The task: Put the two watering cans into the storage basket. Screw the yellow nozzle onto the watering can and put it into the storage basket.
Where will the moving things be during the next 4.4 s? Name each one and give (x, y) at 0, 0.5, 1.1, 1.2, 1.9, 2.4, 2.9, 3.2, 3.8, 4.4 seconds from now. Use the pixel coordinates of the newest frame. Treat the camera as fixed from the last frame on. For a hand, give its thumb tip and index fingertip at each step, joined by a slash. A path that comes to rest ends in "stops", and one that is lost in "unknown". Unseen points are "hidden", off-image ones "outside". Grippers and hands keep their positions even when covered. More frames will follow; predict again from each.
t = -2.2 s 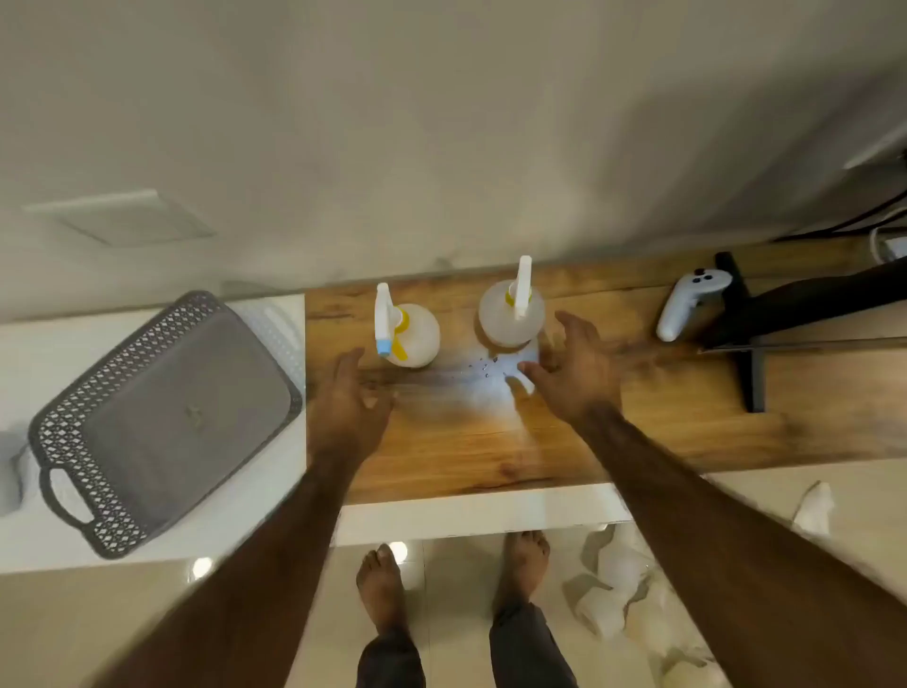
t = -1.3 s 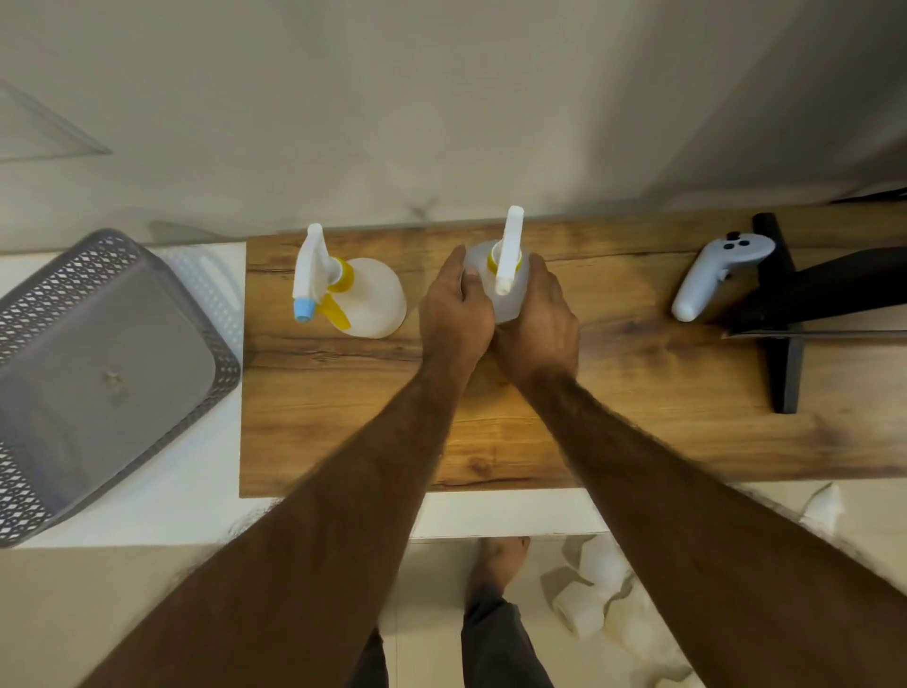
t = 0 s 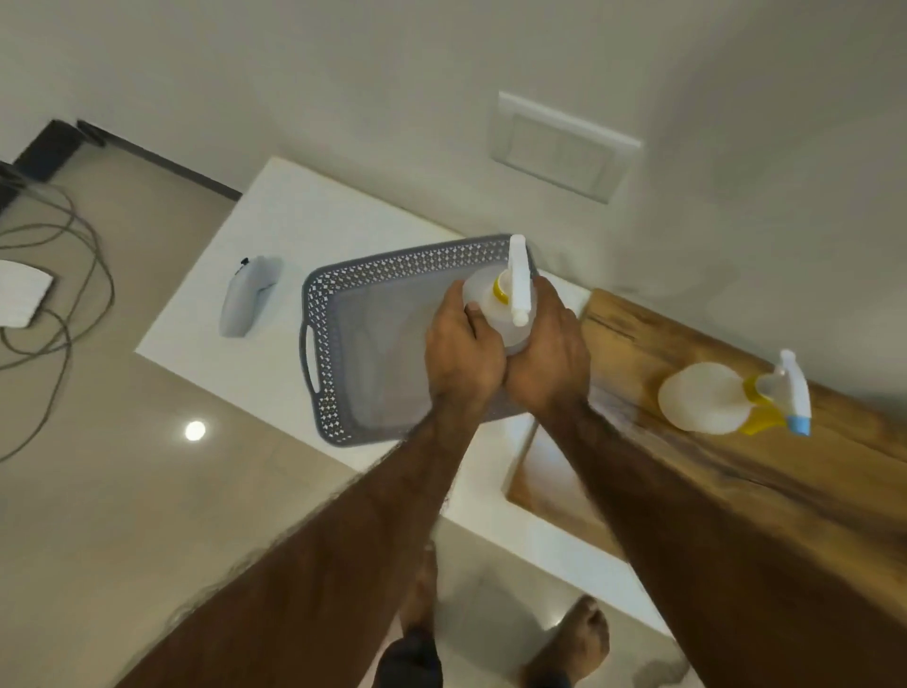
translucent spray bottle with white nozzle and yellow collar: (499, 302) (480, 287) stops
spray bottle with blue tip and yellow trigger: (716, 399) (716, 399) (716, 399) (716, 399) (716, 399) (718, 398) (618, 359) (515, 357) (496, 355) (575, 441)
left hand: (468, 302)/(477, 290) (462, 296)/(444, 278) (516, 338)/(498, 315) (550, 357)/(539, 334) (690, 396)/(682, 368) (692, 393)/(683, 364) (588, 355)/(570, 327) (502, 365)/(480, 333) (509, 378)/(480, 335) (612, 609)/(610, 587)
right hand: (483, 324)/(521, 283) (477, 311)/(506, 267) (533, 343)/(554, 324) (565, 369)/(579, 354) (688, 440)/(757, 411) (688, 421)/(748, 389) (583, 383)/(635, 342) (497, 388)/(534, 345) (505, 389)/(526, 349) (622, 622)/(645, 591)

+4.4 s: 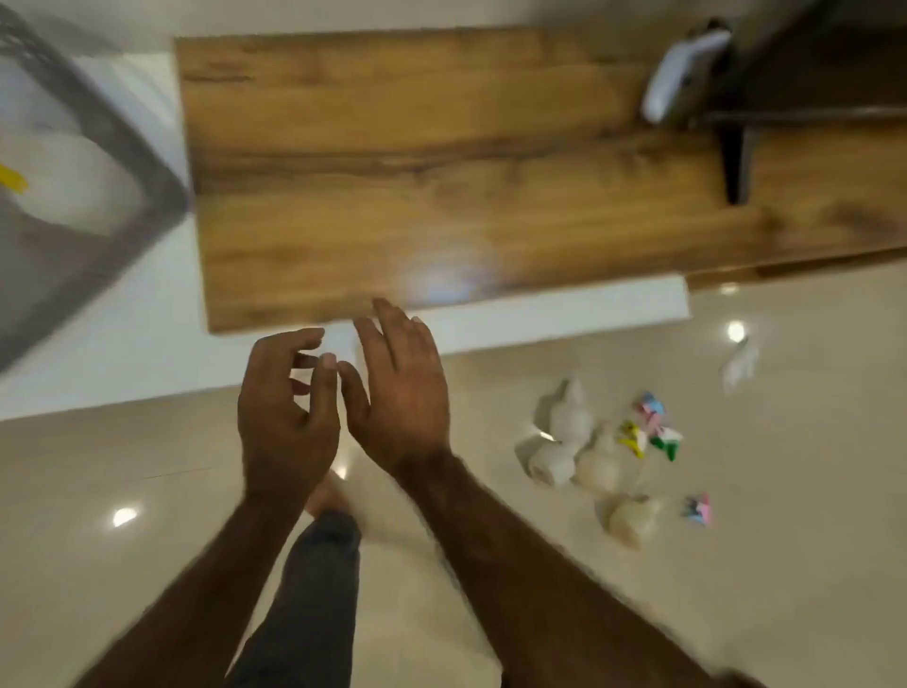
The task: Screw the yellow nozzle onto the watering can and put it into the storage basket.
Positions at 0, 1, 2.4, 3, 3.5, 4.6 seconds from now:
cream translucent plastic bottle: (601, 462) (601, 462) (564, 398) (584, 401) (580, 395) (595, 407)
yellow and white spray nozzle: (632, 437) (648, 442) (665, 440) (649, 448) (651, 450) (663, 455)
left hand: (322, 357)/(317, 340) (631, 501)/(613, 454) (560, 393)/(562, 381) (586, 395)/(584, 379) (583, 379)/(584, 380) (597, 401)/(602, 391)
right hand: (347, 364)/(363, 323) (644, 446)/(646, 443) (661, 431)/(667, 416) (622, 431)/(632, 409) (629, 432)/(631, 418) (642, 434)/(643, 424)

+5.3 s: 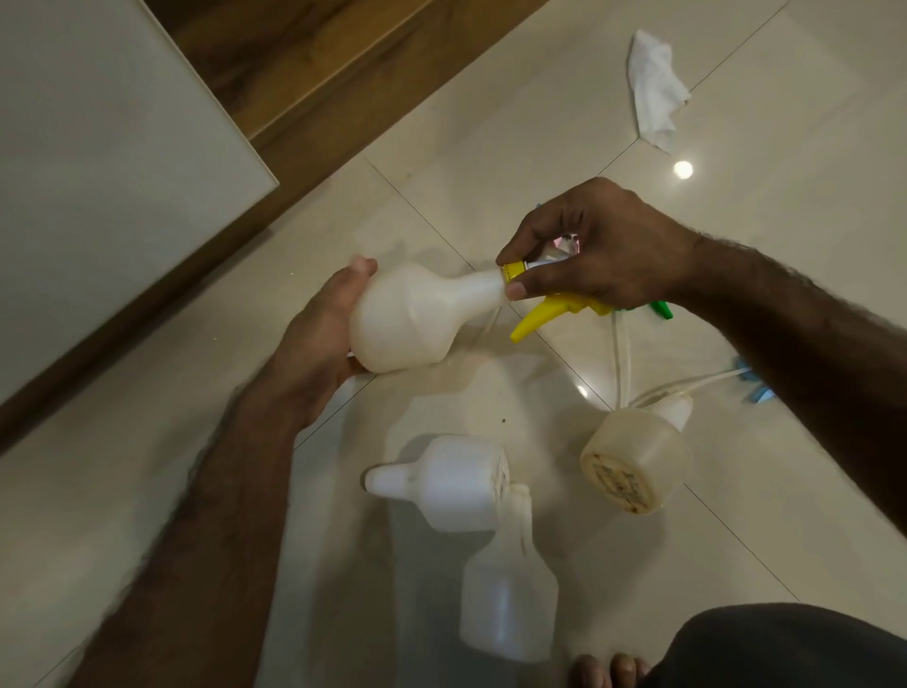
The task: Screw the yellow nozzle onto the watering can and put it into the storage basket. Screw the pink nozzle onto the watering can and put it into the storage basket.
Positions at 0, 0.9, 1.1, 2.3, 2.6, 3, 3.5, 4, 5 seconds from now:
cream translucent plastic bottle: (415, 315) (458, 323) (452, 312) hidden hidden hidden hidden hidden hidden
yellow and white spray nozzle: (550, 284) (562, 287) (535, 248) hidden hidden hidden hidden hidden hidden
left hand: (375, 273)/(384, 258) (460, 385)/(426, 276) (469, 378)/(421, 286) unknown
right hand: (514, 283)/(504, 264) (520, 287)/(522, 284) (540, 194)/(526, 216) unknown

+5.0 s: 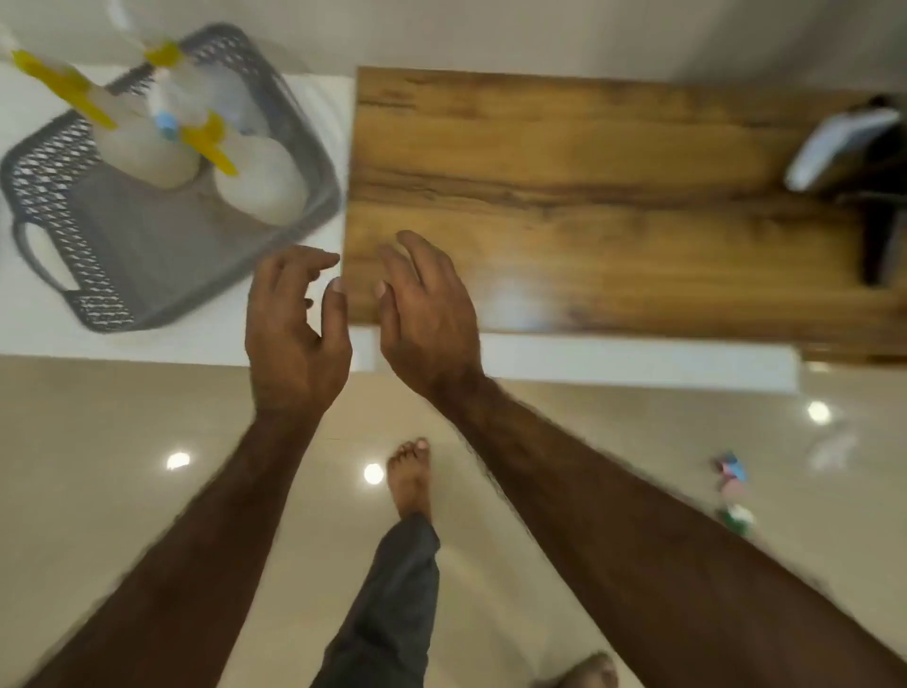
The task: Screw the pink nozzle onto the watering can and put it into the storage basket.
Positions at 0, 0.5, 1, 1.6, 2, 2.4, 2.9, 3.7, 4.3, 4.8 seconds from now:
white translucent plastic bottle: (625, 496) (625, 496) (625, 496) (657, 458) (661, 449) (646, 447) (648, 442) (655, 447) (671, 457) (660, 456)
blue spray nozzle with pink collar and trigger: (730, 474) (730, 474) (730, 474) (730, 474) (729, 464) (725, 471) (741, 474) (737, 470) (710, 467) (709, 468)
left hand: (345, 291)/(346, 272) (682, 534)/(691, 519) (602, 468)/(578, 489) (666, 457)/(655, 440) (657, 474)/(645, 430) (643, 457)/(638, 423) (647, 449)/(639, 416) (654, 453)/(649, 423) (668, 454)/(667, 439) (655, 439)/(646, 469)
right hand: (412, 298)/(409, 262) (724, 544)/(726, 516) (635, 525)/(659, 486) (647, 480)/(670, 463) (727, 485)/(731, 470) (723, 486)/(729, 479) (744, 485)/(749, 476) (741, 484)/(744, 476) (709, 480)/(714, 467) (705, 481)/(710, 466)

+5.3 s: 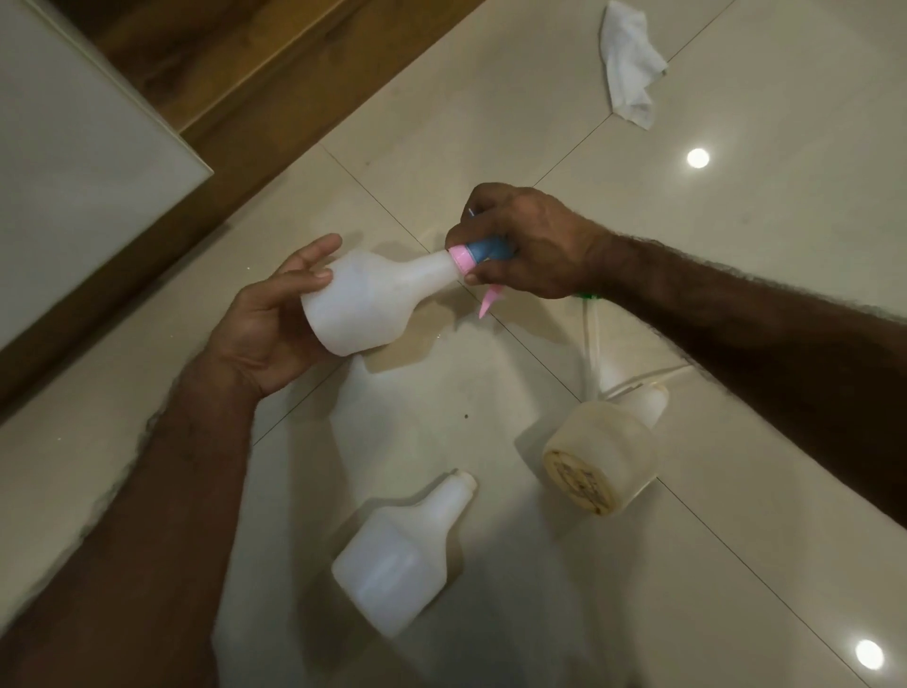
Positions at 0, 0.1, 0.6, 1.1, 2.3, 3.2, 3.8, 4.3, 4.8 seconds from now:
white translucent plastic bottle: (368, 299) (361, 297) (368, 287) (378, 278) (399, 261) (401, 256) (409, 265) (405, 266) (401, 247)
blue spray nozzle with pink collar and trigger: (483, 255) (480, 257) (482, 243) (492, 218) (531, 214) (539, 208) (535, 215) stops
left hand: (335, 273)/(352, 252) (330, 247)/(358, 248) (319, 240)/(363, 263) (338, 234)/(380, 273) (381, 249)/(397, 250) (346, 219)/(388, 222) (313, 200)/(403, 243) (317, 206)/(401, 238) (354, 206)/(388, 212)
right hand: (473, 278)/(456, 255) (469, 278)/(452, 257) (461, 263)/(449, 209) (467, 240)/(465, 234) (511, 230)/(502, 222) (509, 220)/(503, 221) (512, 228)/(505, 225) stops

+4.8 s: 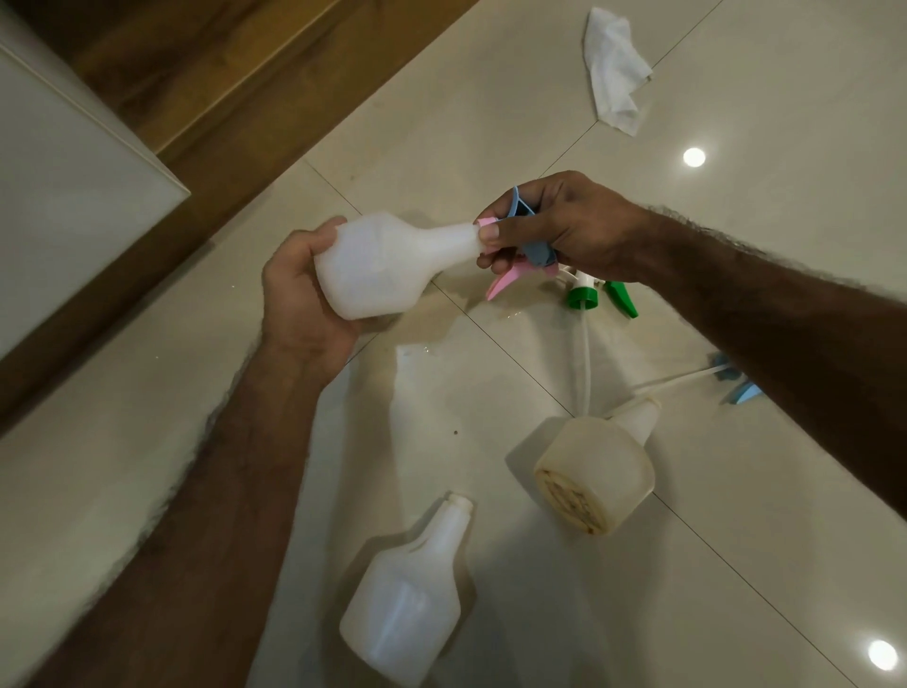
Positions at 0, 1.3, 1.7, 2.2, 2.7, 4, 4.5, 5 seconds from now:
white translucent plastic bottle: (383, 262) (389, 272) (396, 260) (388, 271) (410, 290) hidden hidden hidden
left hand: (332, 223)/(370, 227) (303, 220)/(389, 244) (333, 221)/(370, 226) (306, 220)/(385, 249) (430, 323)/(398, 257) unknown
right hand: (493, 240)/(483, 237) (495, 246)/(486, 241) (501, 245)/(494, 243) (491, 233)/(490, 248) (493, 230)/(504, 253) unknown

